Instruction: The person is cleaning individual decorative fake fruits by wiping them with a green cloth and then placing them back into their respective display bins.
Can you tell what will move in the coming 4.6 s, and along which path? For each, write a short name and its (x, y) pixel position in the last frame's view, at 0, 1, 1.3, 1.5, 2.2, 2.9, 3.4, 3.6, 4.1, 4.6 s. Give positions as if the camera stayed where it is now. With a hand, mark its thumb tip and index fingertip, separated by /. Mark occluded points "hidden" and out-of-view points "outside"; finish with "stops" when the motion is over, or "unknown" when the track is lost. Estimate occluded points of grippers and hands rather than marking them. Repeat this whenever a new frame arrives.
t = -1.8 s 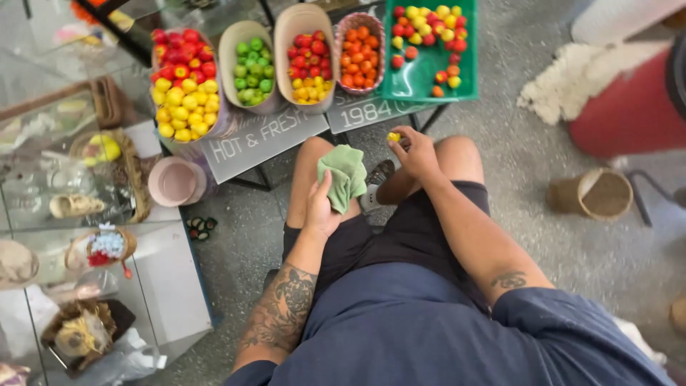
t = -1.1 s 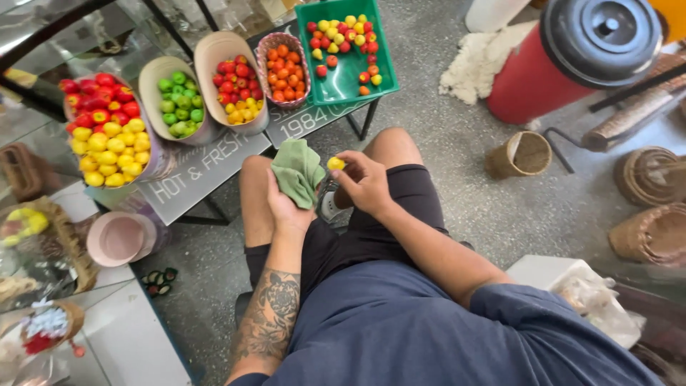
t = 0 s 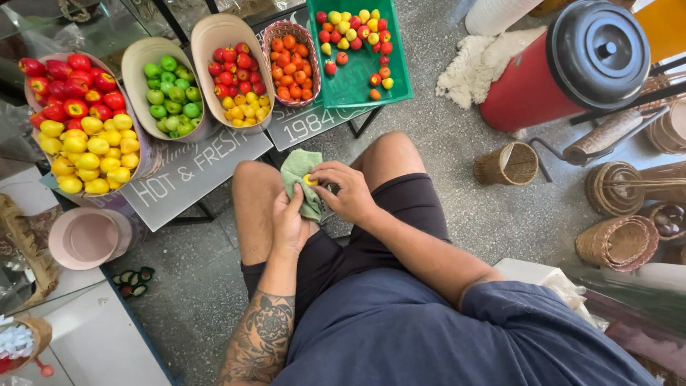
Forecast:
green cloth: (301, 180) (301, 187) (297, 190) (295, 191) (287, 198) (285, 199) (287, 198) (290, 196) stops
small yellow fake fruit: (310, 179) (304, 185) (302, 190) (298, 190) (293, 194) (288, 197) (292, 198) (293, 195) (295, 193) (298, 190)
left hand: (296, 187)/(303, 184) (297, 181)/(299, 181) (294, 182)/(298, 184) (290, 183)/(294, 185) (280, 192)/(287, 195) (275, 190)/(283, 195) (281, 189)/(288, 193) (285, 190)/(290, 191) (291, 191)/(295, 193) (283, 190)/(294, 192)
right hand: (311, 185)/(309, 179) (310, 188)/(304, 183) (299, 196)/(298, 186) (300, 196)/(293, 184) (298, 201)/(278, 189) (291, 207)/(279, 190) (293, 207)/(282, 189) (299, 203)/(286, 190) (304, 202)/(285, 192) (304, 197)/(288, 185)

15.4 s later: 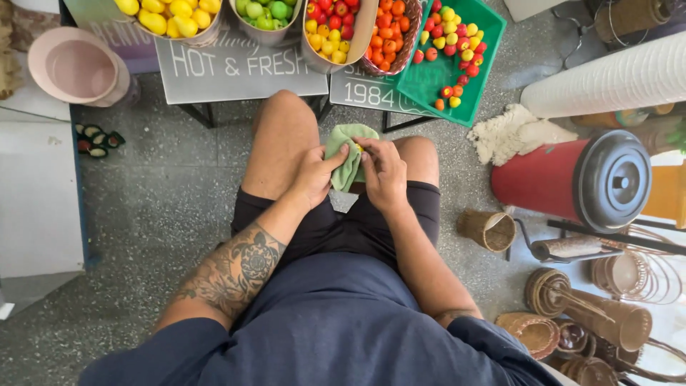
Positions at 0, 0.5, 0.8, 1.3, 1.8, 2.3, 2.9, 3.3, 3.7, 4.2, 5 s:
green cloth: (348, 153) (348, 153) (348, 153) (346, 152) (355, 161) (347, 162) (344, 162) (344, 165) (346, 165) (345, 150) (309, 136)
small yellow fake fruit: (359, 147) (355, 151) (356, 153) (357, 156) (355, 64) (340, 54) hidden hidden hidden hidden hidden
small yellow fake fruit: (424, 36) (424, 36) (424, 36) (424, 36) (424, 36) (424, 36) (417, 46) (413, 53) (409, 58) (391, 115) (348, 141)
left hand: (347, 147)/(345, 151) (342, 144)/(345, 150) (342, 145)/(345, 149) (346, 146)/(346, 149) (352, 159)/(355, 160) (341, 159)/(347, 160) (338, 161)/(343, 160) (343, 159)/(342, 161) (347, 161)/(344, 163) (320, 132)/(333, 143) (279, 126)/(299, 117)
right hand: (363, 153)/(359, 141) (358, 158)/(354, 143) (349, 161)/(350, 146) (353, 162)/(354, 144) (352, 77)/(354, 55) (335, 61)/(335, 43) (430, 60)/(434, 56) (412, 59)/(418, 64) (404, 65)/(409, 61) (384, 123)/(392, 111) (336, 154)/(346, 141)

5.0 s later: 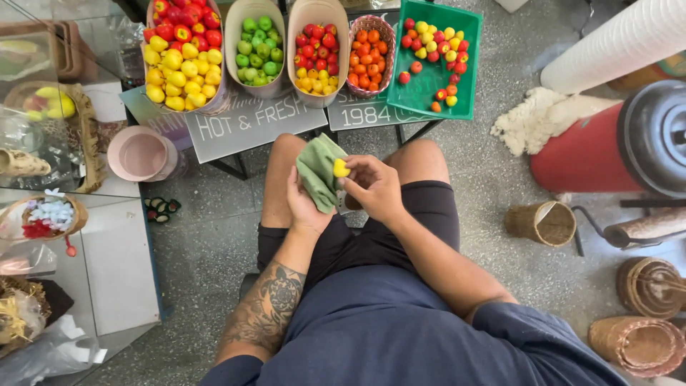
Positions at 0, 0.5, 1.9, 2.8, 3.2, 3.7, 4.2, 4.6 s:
green cloth: (319, 172) (329, 172) (340, 175) stops
small yellow fake fruit: (341, 168) (353, 160) (344, 172) stops
left hand: (291, 169)/(308, 158) (301, 171)/(316, 163) (333, 170)/(337, 172) (334, 172)/(337, 174) (333, 169)/(336, 173) (328, 171)/(333, 175) (328, 167)/(335, 171) (337, 171)/(341, 174)
right hand: (338, 181)/(344, 168) (352, 170)/(357, 165) (345, 178)/(337, 165) (343, 177)/(338, 165) (343, 181)/(336, 165) (341, 183)/(335, 171) (340, 183)/(335, 169) (348, 178)/(346, 157)

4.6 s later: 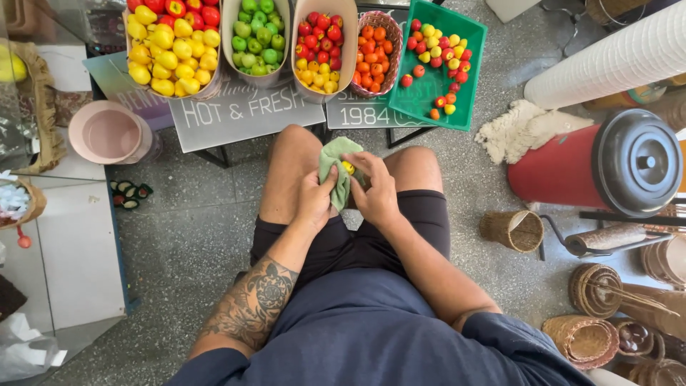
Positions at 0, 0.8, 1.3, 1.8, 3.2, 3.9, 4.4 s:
right hand: (350, 177)/(352, 155) (344, 177)/(343, 166) (344, 178)/(340, 164) stops

